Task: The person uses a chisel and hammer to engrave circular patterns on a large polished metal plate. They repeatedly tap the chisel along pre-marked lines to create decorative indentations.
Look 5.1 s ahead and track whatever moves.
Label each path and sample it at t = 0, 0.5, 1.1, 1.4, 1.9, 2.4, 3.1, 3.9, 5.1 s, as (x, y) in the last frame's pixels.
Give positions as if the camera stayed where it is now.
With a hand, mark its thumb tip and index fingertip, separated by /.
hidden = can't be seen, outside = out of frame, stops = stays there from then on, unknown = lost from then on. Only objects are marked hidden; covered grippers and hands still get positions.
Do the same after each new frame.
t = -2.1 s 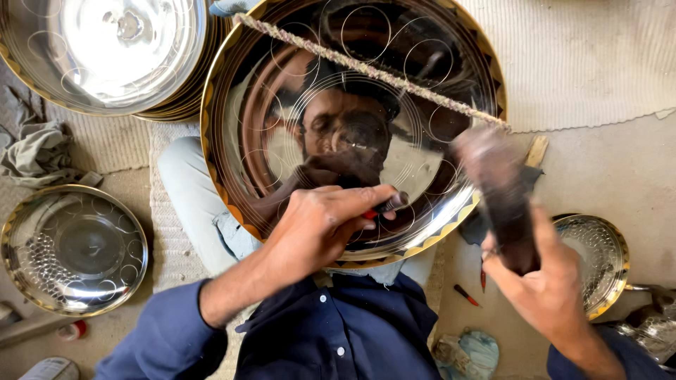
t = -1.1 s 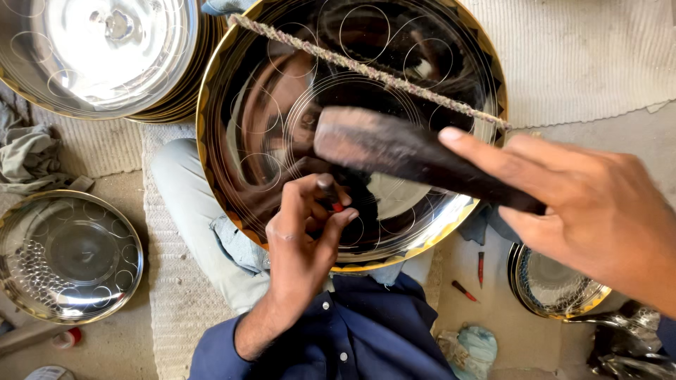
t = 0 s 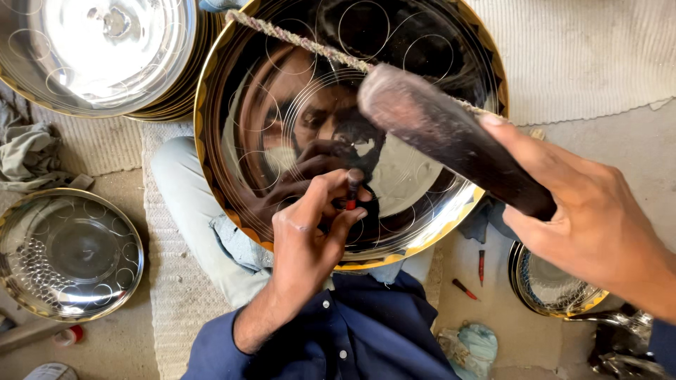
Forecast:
red-banded metal chisel: (352, 193) (385, 212) (407, 261) (417, 238) (408, 224) (410, 239) (355, 189) (323, 191) (404, 219)
dark wooden mallet: (454, 140) (461, 207) (482, 284) (502, 287) (504, 245) (508, 274) (456, 160) (423, 131) (471, 209)
left hand: (357, 210)/(348, 173) (370, 224)/(399, 187) (384, 263)/(439, 258) (382, 238)/(434, 237) (388, 228)/(442, 213) (375, 229)/(443, 236) (348, 200)/(357, 163) (343, 199)/(316, 180) (383, 228)/(424, 203)
right hand: (508, 206)/(488, 112) (507, 256)/(496, 192) (452, 289)/(473, 283) (453, 278)/(512, 275) (437, 272)/(462, 261) (469, 277)/(488, 273) (511, 221)/(506, 150) (527, 169)/(465, 103) (490, 251)/(518, 199)

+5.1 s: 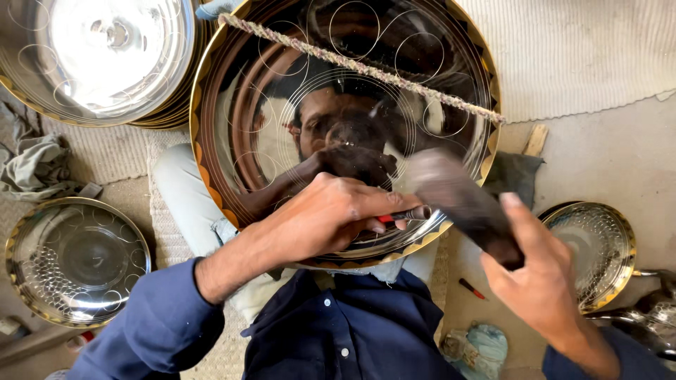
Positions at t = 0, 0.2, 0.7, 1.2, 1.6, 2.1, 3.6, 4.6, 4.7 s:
red-banded metal chisel: (399, 216) (402, 224) (346, 189) (358, 189) (402, 216) (409, 251) (400, 235) (314, 198) (317, 205)
dark wooden mallet: (467, 206) (473, 224) (459, 181) (447, 146) (474, 207) (547, 294) (558, 300) (406, 154) (396, 176)
left hand: (379, 226)/(418, 200) (379, 234)/(430, 205) (353, 204)/(339, 167) (360, 205)/(356, 167) (384, 225)/(423, 198) (382, 249)/(437, 247) (372, 238)/(428, 229) (326, 204)/(306, 177) (323, 206)/(300, 182)
right hand: (488, 247)/(512, 194) (476, 261)/(511, 216) (497, 218)/(506, 174) (507, 206)/(488, 126) (504, 257)/(512, 201) (475, 291)/(553, 275) (475, 284)/(557, 282) (497, 203)/(434, 138) (500, 197)/(412, 147)

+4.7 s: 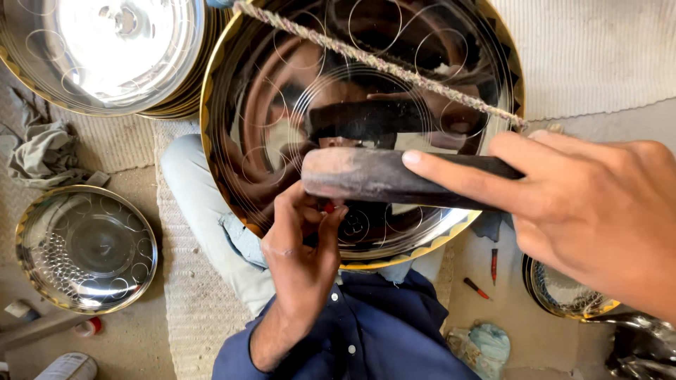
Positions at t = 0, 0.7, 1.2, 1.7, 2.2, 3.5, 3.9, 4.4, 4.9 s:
red-banded metal chisel: (328, 205) (319, 201) (340, 201) (343, 203) (377, 206) (368, 201) (359, 197) (323, 211) (331, 198)
dark wooden mallet: (412, 177) (409, 176) (515, 183) (436, 191) (500, 193) (547, 210) (481, 173) (412, 179) (430, 175)
left hand: (335, 205)/(312, 181) (341, 205)/(314, 187) (348, 217)/(337, 178) (349, 214)/(335, 169) (364, 228)/(384, 180) (356, 222)/(378, 178) (349, 219)/(366, 172) (334, 217)/(316, 185) (343, 216)/(325, 180)
right hand: (520, 203)/(430, 149) (512, 221)/(432, 144) (491, 278)/(505, 206) (502, 241)/(479, 177) (503, 253)/(529, 179) (511, 259)/(591, 210) (503, 235)/(516, 155) (490, 218)/(424, 152) (487, 224)/(441, 139)

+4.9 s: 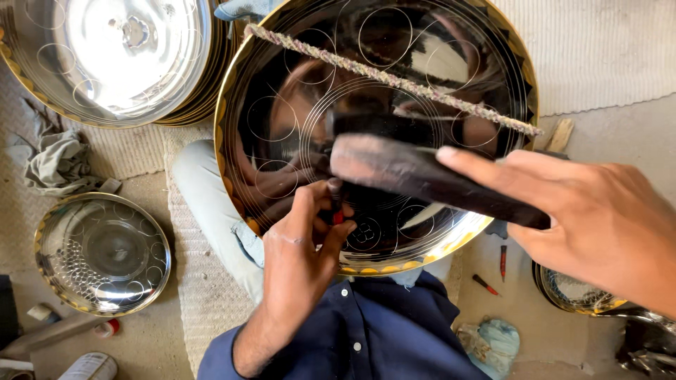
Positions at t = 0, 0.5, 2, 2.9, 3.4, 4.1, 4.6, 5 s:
red-banded metal chisel: (336, 204) (383, 227) (369, 204) (380, 211) (341, 206) (329, 213) (358, 205) (397, 220)
dark wooden mallet: (435, 179) (496, 209) (474, 201) (507, 204) (433, 175) (471, 82) (462, 163) (504, 216)
left hand: (348, 222)/(329, 186) (364, 248)/(395, 204) (354, 228)/(372, 182) (369, 237)/(389, 190) (351, 227)/(336, 188) (350, 226)/(320, 203) (365, 230)/(355, 188) (387, 243)/(416, 199)
right hand: (494, 228)/(446, 143) (505, 272)/(522, 188) (498, 258)/(508, 178) (513, 255)/(551, 186) (499, 229)/(456, 156) (510, 183)/(516, 73) (511, 233)/(472, 144) (504, 272)/(523, 195)

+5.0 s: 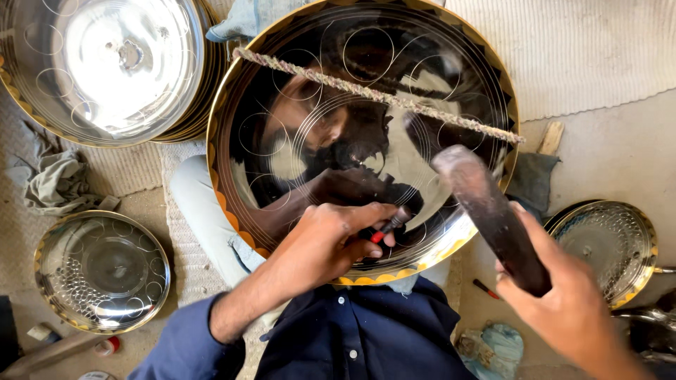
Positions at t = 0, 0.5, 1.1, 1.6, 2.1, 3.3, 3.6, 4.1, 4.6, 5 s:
red-banded metal chisel: (388, 227) (389, 241) (336, 222) (320, 227) (319, 231) (401, 238) (403, 230) (411, 257) (409, 271) (406, 284)
dark wooden mallet: (493, 220) (464, 256) (423, 195) (404, 181) (393, 172) (509, 232) (568, 256) (571, 299) (497, 294) (503, 323)
left hand: (379, 249)/(404, 206) (375, 259)/(412, 229) (344, 238)/(321, 197) (342, 235)/(303, 217) (342, 235)/(304, 221) (380, 255)/(420, 223) (395, 247)/(427, 220) (380, 259)/(441, 242) (372, 269)/(436, 268) (379, 290)/(437, 292)
right hand: (495, 275)/(511, 199) (478, 296)/(494, 246) (489, 231)/(440, 161) (490, 196)/(400, 152) (476, 191)/(385, 134) (501, 287)/(528, 217) (517, 325)/(599, 279) (500, 325)/(558, 298) (480, 314)/(514, 293) (483, 316)/(508, 300)

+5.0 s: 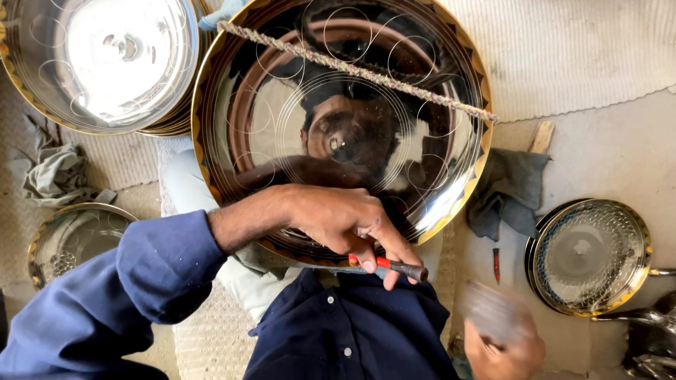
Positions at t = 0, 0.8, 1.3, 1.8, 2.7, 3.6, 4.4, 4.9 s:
red-banded metal chisel: (391, 265) (406, 255) (350, 195) (347, 200) (371, 198) (397, 213) (410, 252) (415, 246)
dark wooden mallet: (492, 315) (474, 280) (507, 239) (590, 97) (479, 209) (477, 194) (476, 273) (495, 269)
left hand: (365, 272)/(421, 272) (380, 264)/(434, 252) (359, 217)/(353, 179) (360, 219)/(345, 180) (370, 217)/(378, 180) (386, 231)/(413, 191) (386, 262)/(437, 246) (377, 248)/(438, 240)
right hand: (474, 310)/(497, 290) (471, 307)/(501, 293) (485, 275)/(534, 241) (513, 202)/(577, 116) (492, 259)/(509, 193) (512, 251)/(513, 187) (475, 298)/(502, 271) (491, 292)/(532, 274)

